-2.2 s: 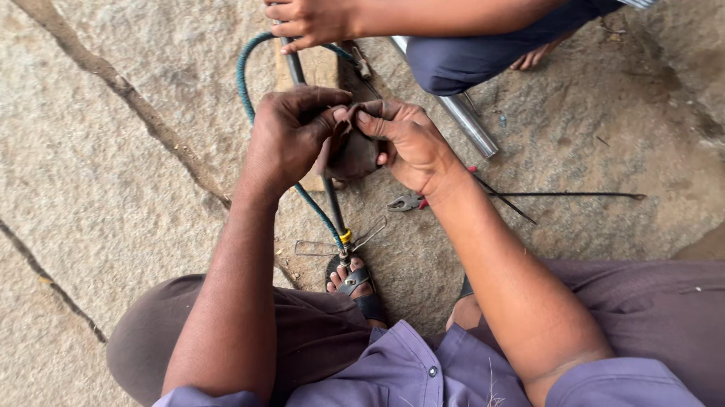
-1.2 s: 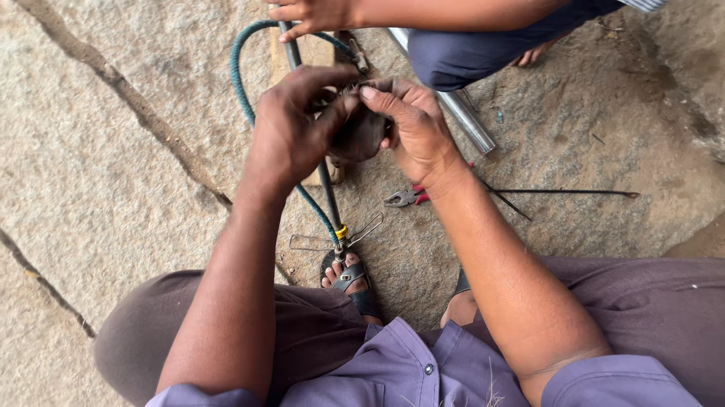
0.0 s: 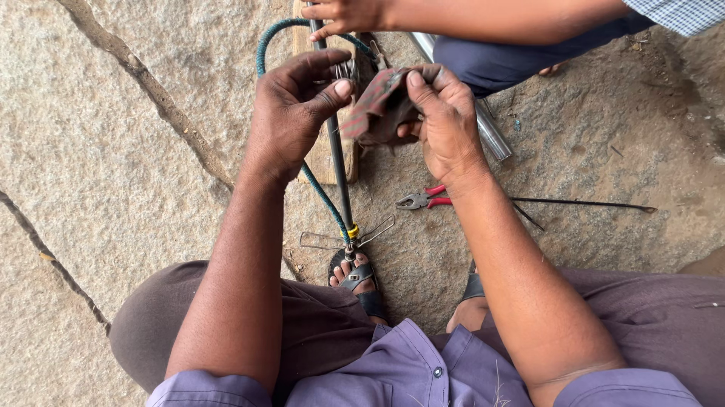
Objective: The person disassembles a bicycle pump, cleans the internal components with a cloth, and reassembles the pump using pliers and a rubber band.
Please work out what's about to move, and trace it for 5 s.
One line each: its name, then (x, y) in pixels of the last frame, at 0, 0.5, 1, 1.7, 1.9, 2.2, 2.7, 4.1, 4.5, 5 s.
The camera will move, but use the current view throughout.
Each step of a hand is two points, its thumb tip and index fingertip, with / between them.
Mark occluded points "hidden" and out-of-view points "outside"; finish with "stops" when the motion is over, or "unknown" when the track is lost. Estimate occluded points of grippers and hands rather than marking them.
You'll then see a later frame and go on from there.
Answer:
dirty reddish-brown cloth: (379, 107) (383, 141) (385, 128) (377, 118) (387, 128) (395, 124) (377, 146) (392, 120) (390, 122) (385, 122)
small metal coil spring: (344, 71) (372, 91) (378, 101) (364, 105) (377, 115) (377, 94) (380, 98) (383, 89) (383, 92) (385, 85)
left hand: (350, 86)/(345, 58) (373, 105)/(365, 77) (380, 115)/(375, 88) (363, 117)/(368, 54) (369, 113)/(372, 72) (380, 103)/(375, 85) (383, 108)/(377, 87) (391, 100)/(385, 76) (388, 103)/(383, 76) (395, 102)/(386, 83)
right hand: (412, 76)/(407, 78) (390, 93)/(388, 100) (400, 89)/(395, 95) (392, 91)/(391, 90) (390, 102)/(393, 96) (395, 100)/(394, 89) (398, 94)/(401, 88) (403, 86)/(407, 80) stops

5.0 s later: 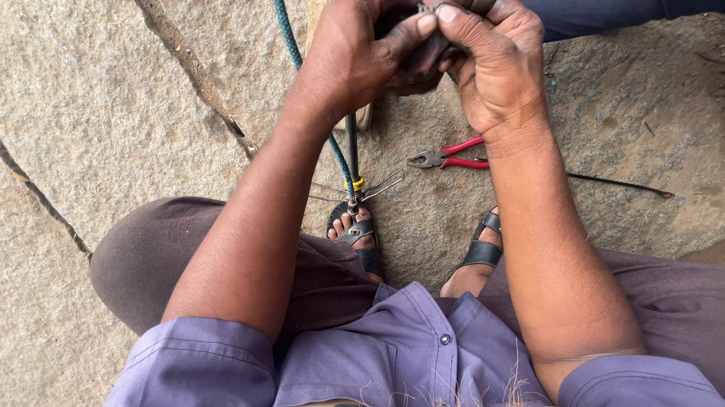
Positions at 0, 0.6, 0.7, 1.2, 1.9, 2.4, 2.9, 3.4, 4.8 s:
dirty reddish-brown cloth: (424, 59) (429, 54) (429, 62) (431, 55) (423, 48) (424, 71) (428, 100) stops
small metal coil spring: (426, 10) (417, 20) (422, 12) (419, 21) (413, 7) outside (393, 3) (406, 17) (392, 55)
left hand: (435, 35)/(426, 9) (423, 34)/(430, 3) (421, 29)/(418, 6) (422, 36)/outside (410, 20)/outside (384, 16)/outside (394, 27)/outside (408, 37)/outside unknown
right hand: (449, 14)/(453, 10) (450, 12)/(454, 5) (450, 12)/(452, 4) (449, 16)/(453, 11) (459, 5)/(462, 1) (439, 39)/(445, 44) (424, 38)/(425, 31) (428, 25)/(423, 23) (402, 43)/(395, 31)

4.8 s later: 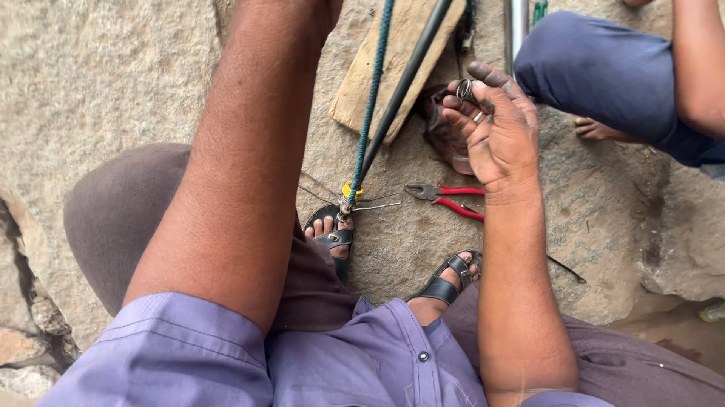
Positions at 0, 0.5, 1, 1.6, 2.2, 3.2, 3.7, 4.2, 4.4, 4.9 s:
small metal coil spring: (466, 90) (451, 123) hidden hidden hidden outside outside outside outside outside
dark pump tube with teal hose and wire foot stand: hidden hidden (391, 2) hidden outside hidden hidden hidden hidden hidden
round black piston head: hidden hidden outside outside outside outside outside outside outside (666, 78)
right hand: (483, 86)/(477, 72) (447, 81)/(449, 81) (413, 64)/(420, 60) (400, 139)/(411, 127) (413, 160)/(423, 130) outside outside outside outside (711, 174)/outside

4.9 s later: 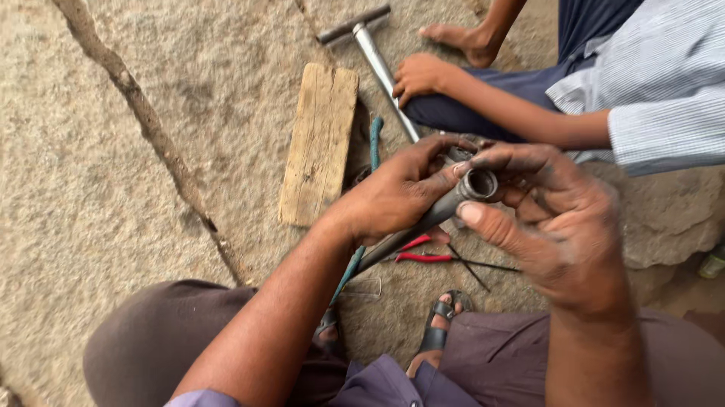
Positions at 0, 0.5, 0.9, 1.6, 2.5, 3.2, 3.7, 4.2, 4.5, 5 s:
small metal coil spring: (476, 187) (459, 195) hidden hidden hidden hidden hidden hidden hidden hidden
dark pump tube with teal hose and wire foot stand: (402, 237) (407, 231) (416, 220) (411, 211) (403, 203) (401, 197) (405, 193) (408, 185) (400, 191) (401, 192)
round black piston head: (459, 153) (400, 183) (367, 146) hidden hidden hidden (448, 137) (454, 113) (453, 118) (447, 115)
left hand: (463, 172)/(471, 153) (411, 196)/(397, 178) (374, 156)/(362, 151) unknown
right hand: (470, 213)/(481, 169) (463, 217)/(459, 176) (430, 221)/(428, 190) (425, 202)/(428, 185) (406, 201)/(400, 185) (401, 207)/(391, 185) (400, 208)/(389, 187) (396, 208)/(387, 189) stops

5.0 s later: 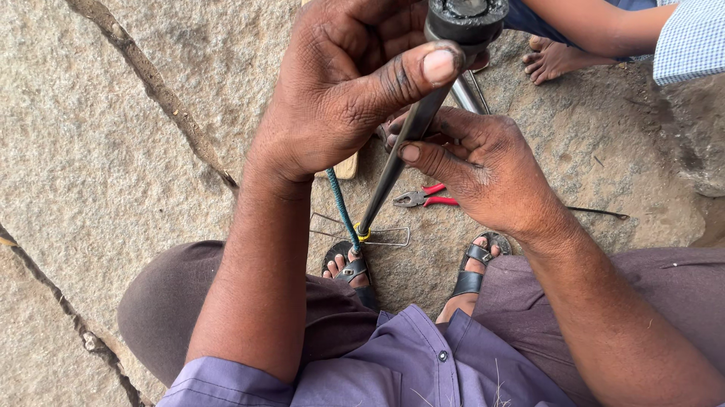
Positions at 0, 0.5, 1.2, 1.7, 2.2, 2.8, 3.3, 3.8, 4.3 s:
dark pump tube with teal hose and wire foot stand: (412, 133) (408, 136) (405, 145) (394, 166) (394, 176) (390, 179) (388, 171) (392, 165) (387, 174)
round black piston head: (467, 17) (463, 25) (459, 36) (456, 36) (455, 46) (447, 67) (436, 43) (451, 41) (447, 39)
left hand: (441, 68)/(439, 40) (462, 85)/(449, 15) (448, 102)/outside (461, 101)/outside (461, 120)/outside (440, 146)/(454, 12) (457, 117)/outside (469, 115)/outside (466, 118)/outside
right hand: (404, 154)/(396, 131) (403, 154)/(400, 141) (399, 162)/(398, 144) (402, 159)/(407, 152) (403, 163)/(413, 156) (405, 168)/(404, 155) (403, 162)/(403, 148) (400, 160)/(402, 142) (402, 159)/(402, 150)

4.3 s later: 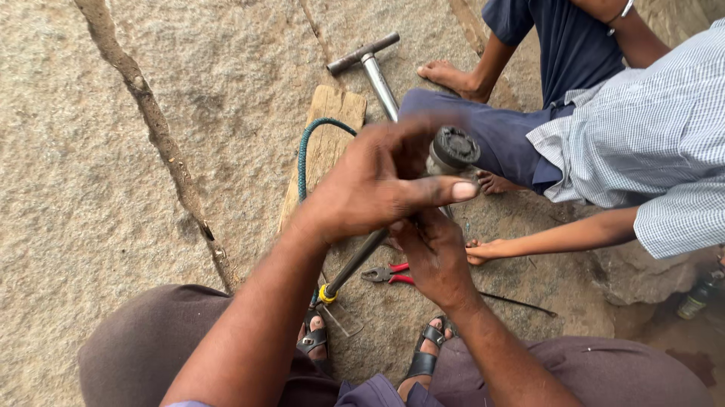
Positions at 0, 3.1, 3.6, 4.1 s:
dark pump tube with teal hose and wire foot stand: (377, 237) hidden (369, 241) (367, 222)
round black piston head: (454, 149) hidden (418, 128) (401, 148)
left hand: (465, 199)/(458, 125) (431, 140)/(409, 135) (469, 143)/(439, 141) (463, 180)/(447, 155)
right hand: (392, 227)/(391, 220) (341, 193)/(342, 213) (345, 210)/(347, 206) (345, 213)/(347, 223)

